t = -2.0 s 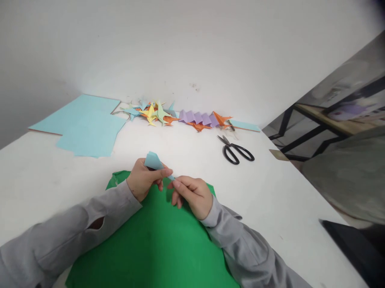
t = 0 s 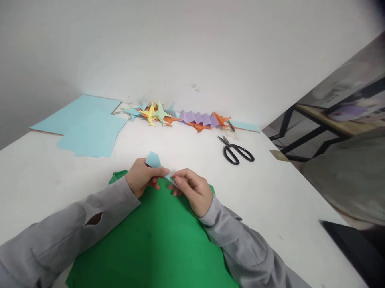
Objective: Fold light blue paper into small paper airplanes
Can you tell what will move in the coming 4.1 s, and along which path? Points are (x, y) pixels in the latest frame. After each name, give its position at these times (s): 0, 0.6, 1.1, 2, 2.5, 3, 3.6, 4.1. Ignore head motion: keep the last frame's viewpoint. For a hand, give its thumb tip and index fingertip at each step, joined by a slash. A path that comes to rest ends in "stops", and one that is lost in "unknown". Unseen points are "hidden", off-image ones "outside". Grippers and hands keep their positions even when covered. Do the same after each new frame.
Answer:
light blue folded paper airplane: (155, 162) (169, 171) (173, 174) (176, 164) (176, 160) (179, 162) stops
left hand: (174, 171)/(163, 174) (168, 160)/(165, 154) (172, 173)/(172, 175) (173, 172)/(173, 164) (175, 171)/(175, 164) (176, 175)/(177, 167) stops
right hand: (176, 178)/(172, 180) (179, 176)/(176, 175) (177, 175)/(178, 174) (191, 161)/(192, 160) (185, 170)/(192, 151) (179, 174)/(181, 163) (178, 175)/(180, 165) (178, 174)/(179, 166)

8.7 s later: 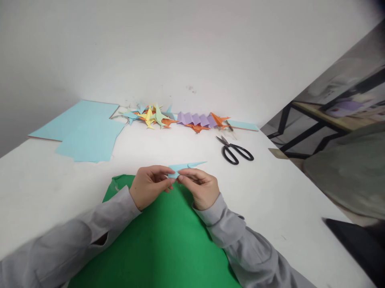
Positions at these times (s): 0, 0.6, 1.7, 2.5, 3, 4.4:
left hand: (177, 180)/(176, 174) (175, 179)/(175, 178) (176, 177)/(174, 179) (176, 178)/(172, 180) stops
right hand: (178, 178)/(180, 173) (177, 179)/(177, 176) (176, 178)/(178, 177) (176, 174)/(178, 181) (173, 177)/(176, 181) (174, 179)/(177, 186)

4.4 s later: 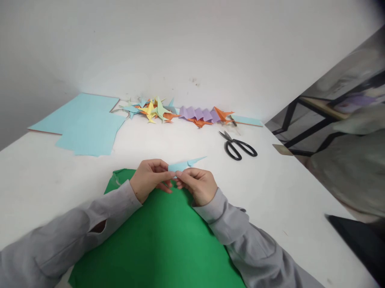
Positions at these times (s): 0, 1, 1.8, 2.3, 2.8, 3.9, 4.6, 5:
light blue folded paper airplane: (179, 166) (178, 167) (173, 174) (167, 164) (174, 172) (174, 173) (172, 168) (175, 169)
left hand: (181, 175)/(171, 173) (180, 178)/(170, 168) (178, 174)/(175, 174) (174, 167)/(171, 162) (174, 174)/(178, 171) (175, 176)/(168, 179) (176, 170)/(176, 165) (177, 170)/(176, 168)
right hand: (175, 173)/(178, 180) (173, 175)/(179, 182) (170, 183)/(174, 187) (177, 170)/(180, 171) (178, 171)/(176, 171) (178, 171)/(177, 171) (183, 170)/(177, 170) (178, 170)/(176, 169)

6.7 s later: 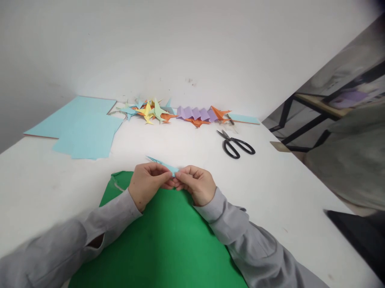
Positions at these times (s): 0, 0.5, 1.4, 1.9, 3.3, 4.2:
right hand: (173, 173)/(178, 177) (173, 174)/(179, 173) (173, 174)/(180, 172) (174, 174)/(181, 173) (171, 177)/(177, 169) (173, 177)/(178, 168)

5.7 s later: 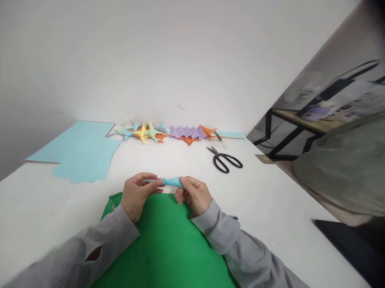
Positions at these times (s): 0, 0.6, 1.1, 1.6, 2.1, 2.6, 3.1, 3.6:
light blue folded paper airplane: (171, 182) (167, 189) (167, 189) (176, 189) (179, 206) (172, 212) (184, 216) (186, 184)
left hand: (162, 180)/(157, 177) (169, 190)/(162, 183) (170, 195)/(166, 185) (169, 191)/(168, 185) (171, 190)/(172, 191) (173, 195)/(166, 198) (169, 190)/(168, 192) (169, 189)/(167, 193)
right hand: (179, 176)/(178, 187) (174, 190)/(171, 190) (174, 189)/(172, 191) (178, 187)/(176, 191) (176, 191)/(172, 191) (173, 196)/(170, 192) (174, 197)/(168, 195) (179, 189)/(175, 185)

